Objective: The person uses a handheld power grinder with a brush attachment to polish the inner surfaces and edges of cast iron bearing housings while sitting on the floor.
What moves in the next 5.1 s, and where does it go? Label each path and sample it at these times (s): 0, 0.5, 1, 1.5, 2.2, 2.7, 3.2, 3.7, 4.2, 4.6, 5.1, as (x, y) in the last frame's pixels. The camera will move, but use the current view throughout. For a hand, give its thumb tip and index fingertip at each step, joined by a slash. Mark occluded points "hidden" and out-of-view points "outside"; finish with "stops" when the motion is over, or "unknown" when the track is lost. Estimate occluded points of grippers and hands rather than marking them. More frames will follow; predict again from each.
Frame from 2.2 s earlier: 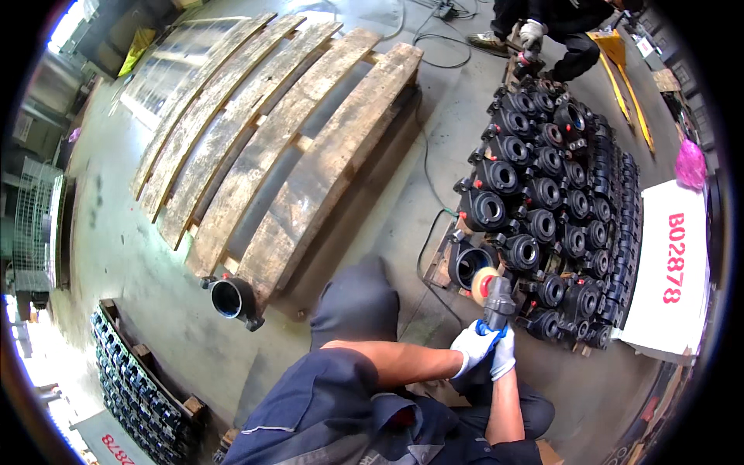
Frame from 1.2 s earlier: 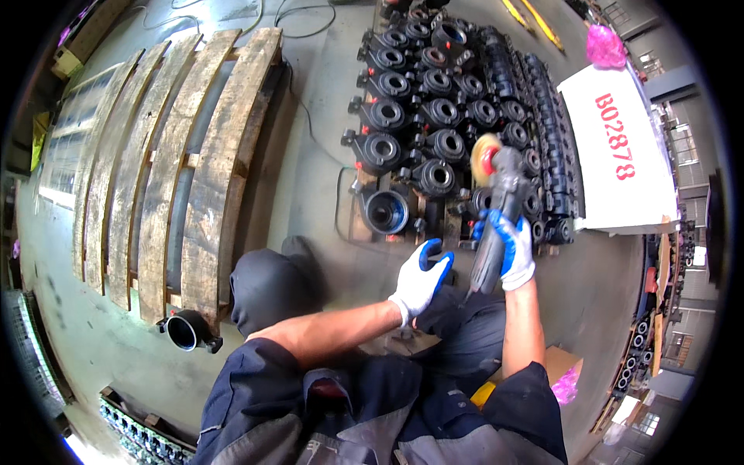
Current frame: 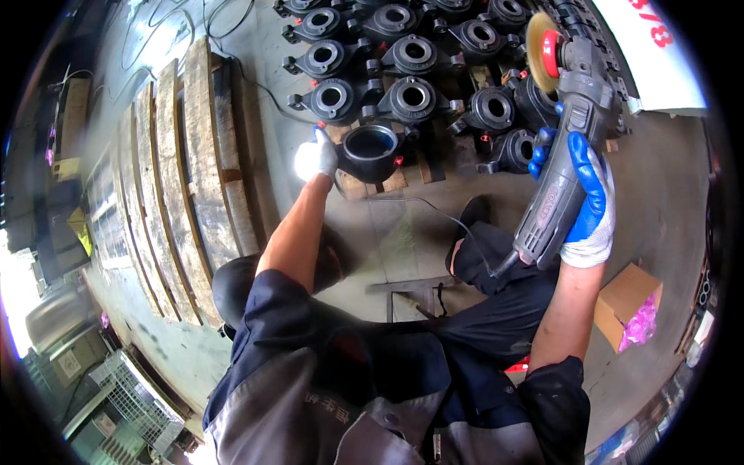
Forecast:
grey angle grinder with wire brush wheel: (570, 145) (571, 152) (573, 154) (573, 158) (571, 158) (560, 156) (544, 147) (539, 145) (527, 142) (531, 145) (531, 155)
black cast iron bearing housing: (370, 151) (365, 159) (371, 156) (364, 163) (369, 179) (367, 168) (360, 165) (350, 189) (351, 192) (356, 161) (359, 165)
left hand: (318, 128)/(321, 151) (321, 148)/(327, 171) (324, 172)/(328, 183) (338, 171)/(335, 176) (370, 175)/(379, 166) (361, 178)/(345, 157) (320, 134)/(333, 134) (315, 166)/(324, 160) (314, 170)/(325, 157) (318, 154)/(319, 135) (330, 170)/(327, 160)
right hand: (583, 143)/(561, 117) (587, 150)/(563, 122) (586, 155)/(562, 122) (588, 161)/(564, 126) (581, 163)/(561, 130) (572, 159)/(550, 126) (552, 157)/(537, 125) (546, 150)/(531, 120) (533, 148)/(521, 121) (534, 148)/(522, 123) (534, 164)/(521, 134)

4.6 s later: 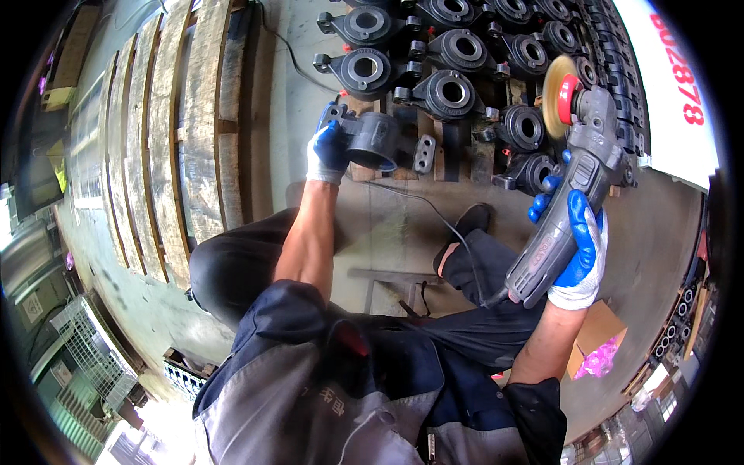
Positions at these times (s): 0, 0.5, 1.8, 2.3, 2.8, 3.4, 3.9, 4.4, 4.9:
grey angle grinder with wire brush wheel: (577, 188) (575, 199) (567, 198) (558, 199) (546, 194) (481, 197) (438, 197) (417, 183) (393, 156)
left hand: (334, 122)/(338, 103) (339, 141)/(339, 130) (328, 143)/(330, 128) (323, 144)/(338, 134) (336, 145)/(348, 137) (141, 109)/(160, 71) (161, 76)/(180, 41) (136, 111)/(98, 96) (108, 107)/(132, 71)
right hand: (583, 196)/(571, 162) (579, 211)/(568, 173) (568, 211)/(560, 177) (553, 205)/(545, 181) (542, 200)/(536, 177) (466, 210)/(472, 193) (422, 210)/(432, 189) (401, 199)/(410, 174) (374, 164)/(385, 153)

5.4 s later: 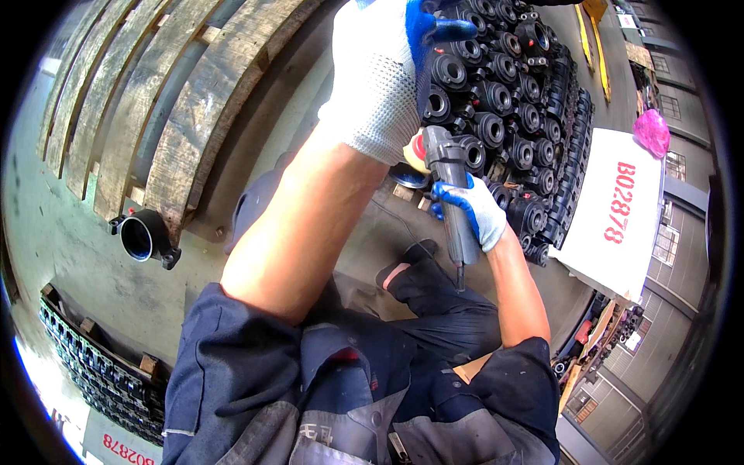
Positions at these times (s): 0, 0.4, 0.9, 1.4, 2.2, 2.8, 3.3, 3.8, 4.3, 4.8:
grey angle grinder with wire brush wheel: (450, 188) (451, 178) (449, 186) (454, 212) (463, 249) (459, 246) (451, 236) (449, 241) (470, 245) (514, 247)
black cast iron bearing housing: (407, 173) (407, 173) (407, 173) (407, 173) (413, 160) (391, 156) (390, 154) (387, 153) (390, 155) (394, 165)
left hand: outside outside outside (448, 18)/outside (399, 127)/(388, 135) (359, 139)/(360, 141) (357, 137)/(358, 138) (356, 136)/(355, 137) (356, 139)/(356, 134) (359, 157)/(365, 147)
right hand: (440, 190)/(439, 184) (439, 177)/(437, 174) (439, 186)/(437, 179) (446, 212)/(444, 203) (458, 241)/(458, 235) (451, 241)/(455, 233) (441, 235)/(449, 224) (439, 246)/(450, 231) (460, 251)/(465, 237) (506, 251)/(507, 237)

